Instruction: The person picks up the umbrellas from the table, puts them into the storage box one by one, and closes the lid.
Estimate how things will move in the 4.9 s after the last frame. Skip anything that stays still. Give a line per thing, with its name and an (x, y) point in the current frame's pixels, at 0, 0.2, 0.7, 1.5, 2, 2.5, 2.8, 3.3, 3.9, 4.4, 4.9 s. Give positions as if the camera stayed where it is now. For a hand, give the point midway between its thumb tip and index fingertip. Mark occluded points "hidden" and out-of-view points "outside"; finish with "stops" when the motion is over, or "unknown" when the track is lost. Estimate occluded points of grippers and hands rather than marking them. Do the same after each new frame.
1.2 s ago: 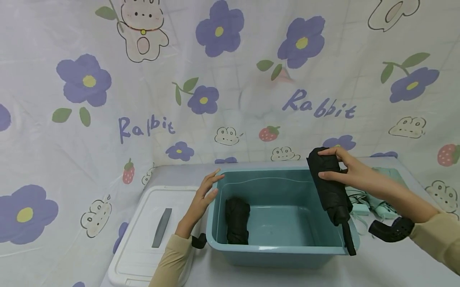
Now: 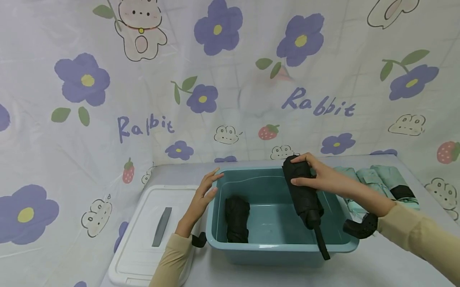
black folded umbrella: (303, 191) (301, 193) (295, 197) (286, 203) (281, 206) (273, 208) (267, 211) (263, 214) (261, 219) (256, 221) (258, 221)
right hand: (290, 168) (288, 169) (283, 174) (276, 180) (271, 182) (265, 183) (261, 186) (257, 191) (255, 196) (256, 198) (256, 200)

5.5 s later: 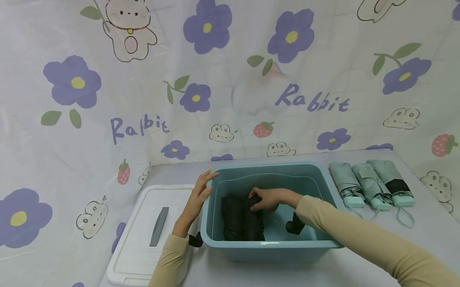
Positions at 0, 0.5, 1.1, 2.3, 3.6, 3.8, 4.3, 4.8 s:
right hand: (252, 197) (254, 193) (253, 183) (266, 156) (307, 153) (310, 155) (316, 157) (320, 161)

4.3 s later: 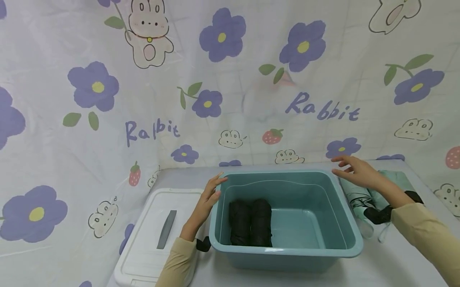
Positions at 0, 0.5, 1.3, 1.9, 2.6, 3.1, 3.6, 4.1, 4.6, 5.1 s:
mint green folded umbrella: (357, 197) (357, 197) (357, 197) (357, 197) (357, 197) (353, 194) (353, 193) (352, 189) (351, 183) (348, 182)
right hand: (326, 164) (330, 169) (337, 180) (336, 183) (335, 187) (335, 187) (334, 186) (335, 180) (338, 169) (338, 165)

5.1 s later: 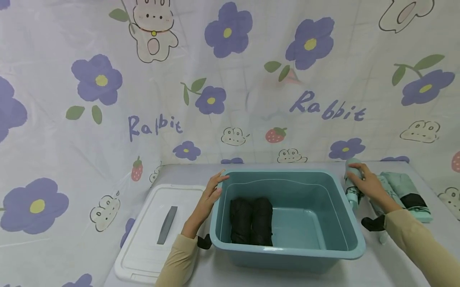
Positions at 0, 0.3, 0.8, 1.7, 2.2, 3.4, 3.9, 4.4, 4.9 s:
mint green folded umbrella: (353, 183) (354, 179) (357, 178) (357, 171) (357, 164) (336, 159) (321, 171) (309, 185) (300, 189)
right hand: (342, 166) (343, 161) (344, 160) (342, 155) (342, 148) (329, 141) (314, 151) (302, 163) (293, 168)

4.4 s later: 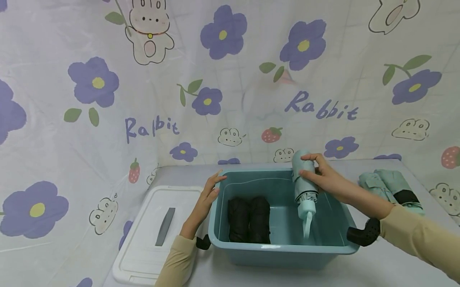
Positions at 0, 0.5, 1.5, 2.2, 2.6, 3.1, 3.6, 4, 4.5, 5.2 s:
mint green folded umbrella: (305, 183) (296, 187) (287, 200) (282, 207) (280, 212) (277, 217) stops
right hand: (298, 162) (289, 167) (279, 179) (273, 188) (270, 192) (269, 201) (268, 205) (268, 206) (269, 202) (269, 197)

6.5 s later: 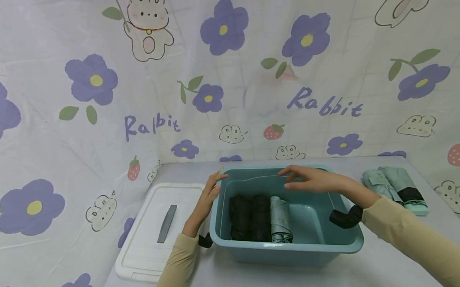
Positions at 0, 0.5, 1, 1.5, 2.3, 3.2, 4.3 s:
right hand: (281, 178) (292, 168) (301, 162) (317, 158) (333, 162) (352, 172) (362, 181)

